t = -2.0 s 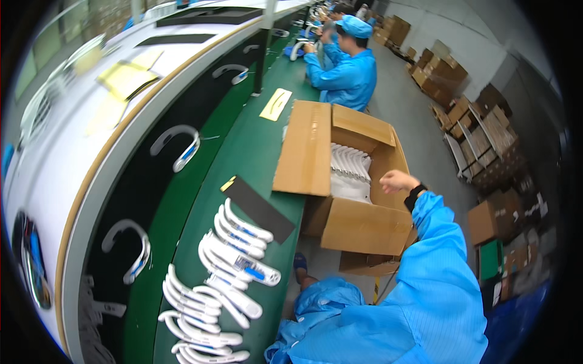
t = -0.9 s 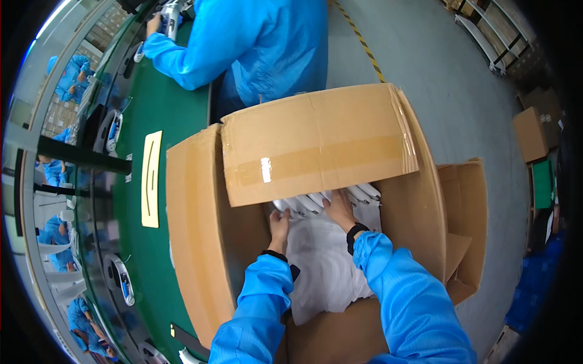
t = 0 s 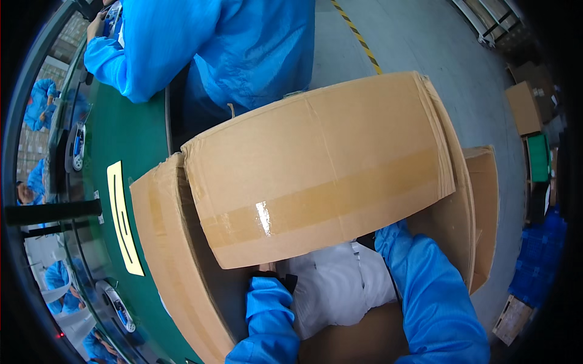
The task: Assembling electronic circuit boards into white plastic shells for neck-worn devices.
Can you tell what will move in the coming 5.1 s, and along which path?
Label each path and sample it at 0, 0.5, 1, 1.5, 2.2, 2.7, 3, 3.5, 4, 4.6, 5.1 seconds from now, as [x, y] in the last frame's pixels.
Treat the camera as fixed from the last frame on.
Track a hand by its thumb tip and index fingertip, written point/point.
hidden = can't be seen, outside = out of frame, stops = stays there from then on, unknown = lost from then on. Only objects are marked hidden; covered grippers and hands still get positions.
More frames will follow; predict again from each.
bunch of white curved shells: hidden hidden hidden [300, 245] [321, 295] outside outside outside outside hidden hidden
open cardboard box: [314, 237] [314, 237] [314, 237] [314, 237] [314, 237] [314, 237] [314, 237] [314, 237] [314, 237] [319, 224] [317, 273]
left hand: [267, 220]/[272, 218] [271, 213]/[276, 211] [261, 208]/[267, 206] [268, 225]/[274, 220] [313, 305]/[310, 291] outside outside outside outside outside outside
right hand: [313, 219]/[314, 207] [309, 223]/[309, 213] [309, 228]/[307, 219] [301, 223]/[296, 215] [326, 296]/[316, 285] outside outside outside outside [333, 351]/[337, 338] outside

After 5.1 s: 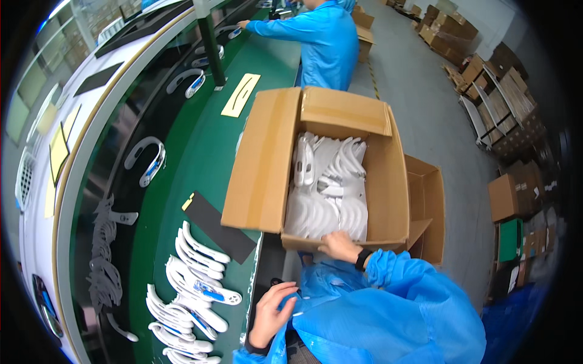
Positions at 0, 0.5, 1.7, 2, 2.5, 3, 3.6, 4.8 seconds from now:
bunch of white curved shells with mirrored tips: [304, 161] [304, 161] [330, 174] [330, 177] [357, 185] [242, 346] outside hidden
left hand: [295, 299]/[294, 288] [326, 175]/[323, 179] [316, 189]/[303, 180] [323, 184]/[315, 178] [344, 173]/[350, 161] [244, 354]/[210, 345] outside outside
right hand: [321, 249]/[327, 244] [364, 187]/[371, 189] [350, 187]/[355, 173] [345, 196]/[346, 191] [358, 212]/[346, 201] [261, 341]/[241, 325] outside [333, 165]/[334, 165]

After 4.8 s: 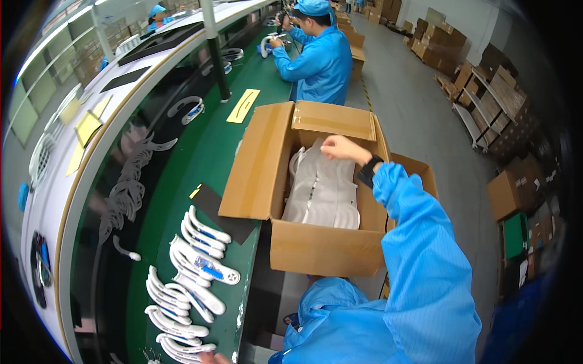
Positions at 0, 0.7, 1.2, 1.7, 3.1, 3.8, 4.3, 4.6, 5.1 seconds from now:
white foam packing sheet: [323, 189] [319, 210] [319, 213] [326, 197] [398, 174] hidden hidden hidden hidden
open cardboard box: [314, 187] [321, 168] [326, 169] [327, 173] [292, 164] stops
white shell with circuit board: hidden hidden hidden hidden hidden [116, 222] [162, 195] [146, 282] [188, 309]
white curved shell with grille: hidden hidden hidden hidden hidden [104, 337] [104, 337] [104, 337] [125, 333]
left hand: [217, 355]/[206, 352] [316, 251]/[315, 238] [319, 251]/[317, 240] [315, 252]/[313, 240] [341, 210]/[344, 187] unknown
right hand: [321, 150]/[323, 153] [319, 241]/[317, 233] [290, 229]/[289, 229] [333, 218]/[336, 216] [402, 163]/[400, 163] [147, 195]/[154, 188] [160, 198]/[159, 194] [159, 285]/[156, 285] [197, 304]/[191, 297]

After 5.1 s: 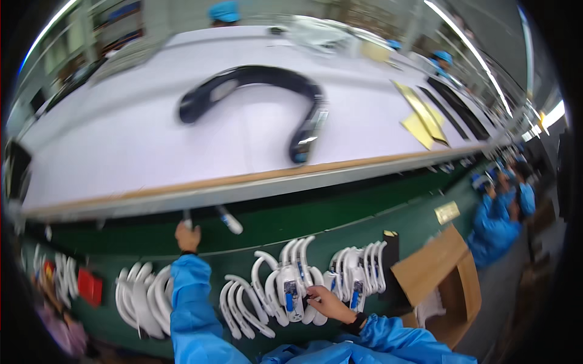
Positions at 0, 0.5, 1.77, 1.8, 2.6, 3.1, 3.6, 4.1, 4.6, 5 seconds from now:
white shell with circuit board: [291, 291] [302, 283] stops
white curved shell with grille: [188, 219] [187, 226] hidden hidden [247, 302] stops
white shell with circuit board: [230, 220] [230, 220] [274, 221] [276, 222] [289, 245] [296, 306] [296, 305] [318, 309] [319, 309] [300, 303]
left hand: [200, 226]/[187, 220] [182, 224]/[179, 217] [253, 215]/[238, 212] [253, 214]/[239, 211] [263, 239]/[283, 233] [300, 291]/[300, 284] [309, 316]/[290, 298] [320, 320]/[303, 301] [322, 322]/[306, 302] [317, 317]/[299, 302]
right hand: [311, 301]/[312, 290] [390, 298]/[396, 288] [383, 241]/[384, 237] [383, 242]/[384, 238] [385, 231]/[387, 230] [350, 279]/[351, 274] [320, 317]/[320, 311] [322, 329]/[323, 324] [322, 332]/[325, 325] [310, 326]/[308, 302]

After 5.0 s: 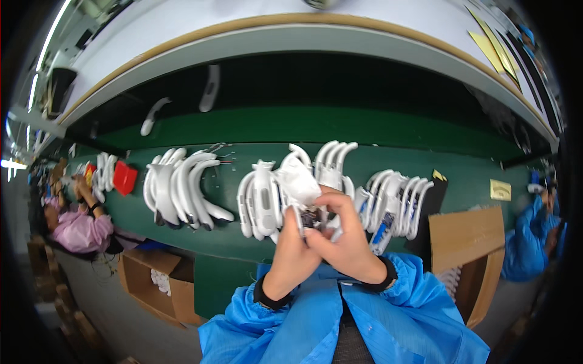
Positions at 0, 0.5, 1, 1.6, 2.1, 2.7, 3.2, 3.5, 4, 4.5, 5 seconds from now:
white shell with circuit board: [301, 193] [309, 218] [317, 230] [353, 244] [350, 240] [408, 157] [429, 116] stops
white curved shell with wires: [183, 186] [169, 179] [188, 161] [325, 239] [296, 233] [398, 156] [438, 118] [454, 100] stops
white shell with circuit board: [210, 88] [210, 88] [210, 88] [210, 88] [210, 88] [237, 107] [262, 124] [280, 137] [298, 191] [341, 181] [342, 192]
left hand: [326, 230]/[311, 203] [229, 183]/[215, 166] [201, 183]/[182, 154] [280, 238]/[274, 197] [289, 245]/[297, 206] [304, 103]/[304, 93] [285, 113]/[285, 102] [274, 153]/[280, 145] [319, 198]/[301, 175] [331, 221]/[324, 197] [331, 234]/[322, 204]
right hand: [311, 235]/[319, 202] [312, 217]/[308, 183] [305, 219]/[312, 180] [318, 217]/[326, 185] [331, 221]/[334, 209] [400, 130]/[401, 138] [435, 184]/[434, 182] [432, 187]/[432, 185] [432, 172]/[430, 165] [339, 222]/[339, 215] [332, 231]/[333, 222]

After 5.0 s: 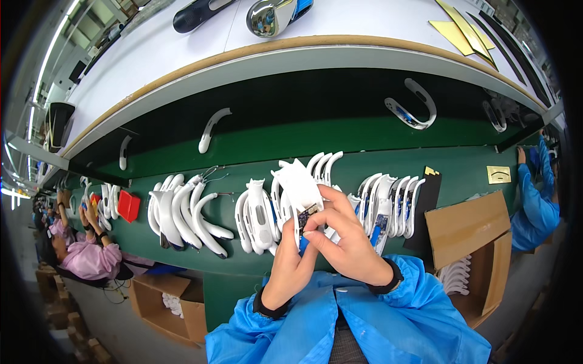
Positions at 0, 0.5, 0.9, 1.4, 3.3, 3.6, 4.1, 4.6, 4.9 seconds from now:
white shell with circuit board: [302, 198] [268, 197] [270, 209] [283, 257] [318, 231] [328, 237] [322, 245] [328, 244] [366, 184]
white curved shell with wires: [198, 217] [198, 217] [198, 217] [204, 226] [252, 259] [251, 264] [256, 272] [255, 271] [285, 195]
left hand: [315, 240]/[304, 214] [302, 238]/[291, 212] [238, 213]/[223, 193] [206, 208]/[197, 186] [272, 229]/[285, 211] [274, 232]/[291, 216] [274, 235]/[293, 215] [276, 241]/[296, 224] [315, 161]/[319, 157]
right hand: [311, 236]/[310, 229] [296, 231]/[300, 202] [302, 217]/[295, 197] [309, 220]/[301, 210] [294, 227]/[295, 196] [297, 231]/[299, 200] [300, 230]/[298, 210] [304, 231]/[303, 221] [341, 171]/[350, 165]

